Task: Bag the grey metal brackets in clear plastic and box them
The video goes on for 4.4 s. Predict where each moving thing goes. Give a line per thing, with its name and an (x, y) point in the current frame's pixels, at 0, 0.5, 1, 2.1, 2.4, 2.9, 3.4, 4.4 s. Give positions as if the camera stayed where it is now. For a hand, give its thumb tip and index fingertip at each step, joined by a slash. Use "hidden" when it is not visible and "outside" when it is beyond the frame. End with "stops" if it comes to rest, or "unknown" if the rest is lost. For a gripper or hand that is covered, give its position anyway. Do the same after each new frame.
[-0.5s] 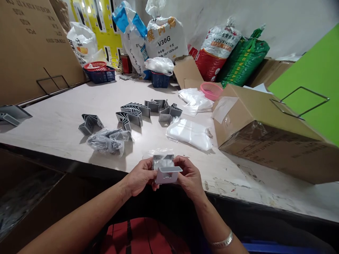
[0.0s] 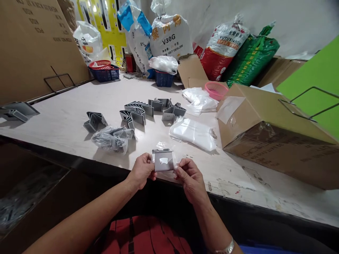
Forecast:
grey metal bracket: (163, 160) (175, 161) (177, 158) (168, 162) (170, 159) (170, 154) (144, 143) (123, 134)
clear plastic bag: (164, 157) (172, 160) (173, 163) (168, 164) (170, 164) (171, 161) (142, 140) (123, 133)
left hand: (161, 164)/(154, 160) (163, 161)/(163, 159) (162, 163)/(165, 163) (158, 153)/(159, 155) (163, 157)/(163, 157) (170, 161)/(171, 159) (118, 134)/(113, 130) (124, 130)/(116, 129)
right hand: (177, 168)/(180, 166) (182, 160)/(184, 163) (190, 159)/(185, 158) (177, 165)/(178, 158) (179, 157)/(179, 157) (175, 154)/(169, 155) (153, 143)/(148, 140) (120, 150)/(120, 139)

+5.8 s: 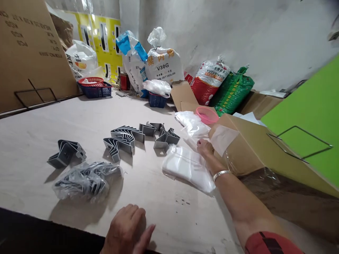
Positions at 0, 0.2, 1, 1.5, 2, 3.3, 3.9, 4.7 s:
grey metal bracket: (161, 147) (161, 147) (161, 147) (161, 147) (161, 147) (161, 147) (161, 147) (162, 154)
clear plastic bag: hidden (187, 164) (165, 216) (163, 226) (170, 214) (161, 215) (149, 207) (143, 210)
left hand: (148, 222)/(145, 222) (158, 200)/(150, 180) (150, 210)/(148, 207) (151, 218)/(147, 206) (165, 204)/(150, 211) (169, 221)/(153, 213) (132, 201)/(134, 206) (132, 206)/(130, 216)

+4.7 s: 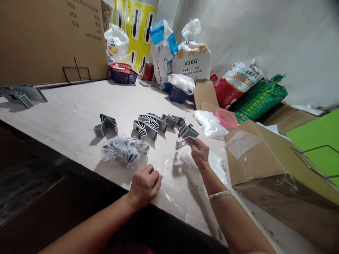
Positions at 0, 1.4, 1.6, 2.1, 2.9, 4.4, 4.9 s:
grey metal bracket: (183, 143) (186, 176) (185, 178) (186, 184) (185, 191) (136, 142) hidden
clear plastic bag: (168, 180) (188, 183) (186, 184) (189, 187) (186, 193) (137, 141) hidden
left hand: (161, 175)/(157, 182) (187, 179)/(176, 179) (188, 180)/(176, 181) (180, 184)/(176, 188) (186, 178)/(181, 182) (132, 138)/(126, 139) unknown
right hand: (190, 140)/(187, 141) (195, 199)/(199, 192) (192, 196)/(196, 192) (204, 189)/(204, 187) (198, 194)/(191, 192) (125, 179)/(130, 144) (206, 125)/(205, 123)

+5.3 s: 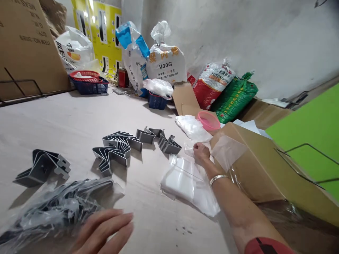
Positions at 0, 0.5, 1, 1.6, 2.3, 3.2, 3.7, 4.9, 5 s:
clear plastic bag: (191, 150) (147, 233) outside outside outside (161, 231) (127, 237) (143, 219) (144, 219)
right hand: (191, 142)/(191, 142) outside outside/(170, 237) outside outside (181, 248)/(188, 241) (130, 174)/(136, 174) (176, 240)/(175, 242) outside

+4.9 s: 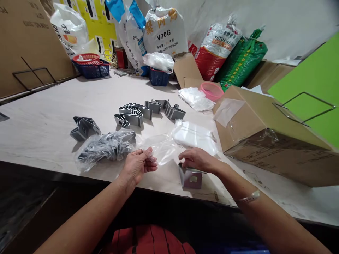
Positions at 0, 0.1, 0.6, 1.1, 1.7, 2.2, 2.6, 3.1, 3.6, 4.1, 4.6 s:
clear plastic bag: (160, 148) (161, 148) (168, 159) (174, 183) (174, 181) (176, 179) (178, 177) (181, 170) (177, 169) (175, 175) (174, 178)
grey metal bracket: (191, 177) (190, 176) (190, 193) (190, 202) (180, 181) (177, 177) (178, 174) (183, 168) (177, 167) (176, 174) (176, 180)
left hand: (154, 146)/(150, 154) (154, 147)/(151, 154) (163, 155)/(156, 163) (175, 183)/(167, 184) (177, 198)/(176, 193) (172, 188)/(171, 185) (172, 182)/(171, 177) (180, 173)/(171, 166) (166, 158)/(165, 165) (174, 176)/(171, 175) (168, 179)/(167, 164)
right hand: (184, 162)/(183, 165) (188, 170)/(187, 167) (207, 186)/(196, 189) (206, 195)/(193, 199) (196, 186)/(197, 172) (192, 181)/(194, 183) (188, 178)/(183, 165) (194, 171)/(189, 167) (191, 169)/(187, 164) (183, 184)/(175, 184) (178, 165)/(178, 172)

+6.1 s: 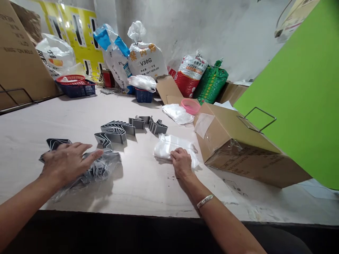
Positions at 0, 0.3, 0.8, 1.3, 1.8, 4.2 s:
clear plastic bag: (169, 148) (165, 155) (158, 160) (156, 164) (144, 162) (144, 174)
right hand: (171, 155)/(170, 157) (172, 160)/(167, 161) (168, 168)/(165, 168) (161, 171)/(160, 164) (164, 164)/(166, 163) unknown

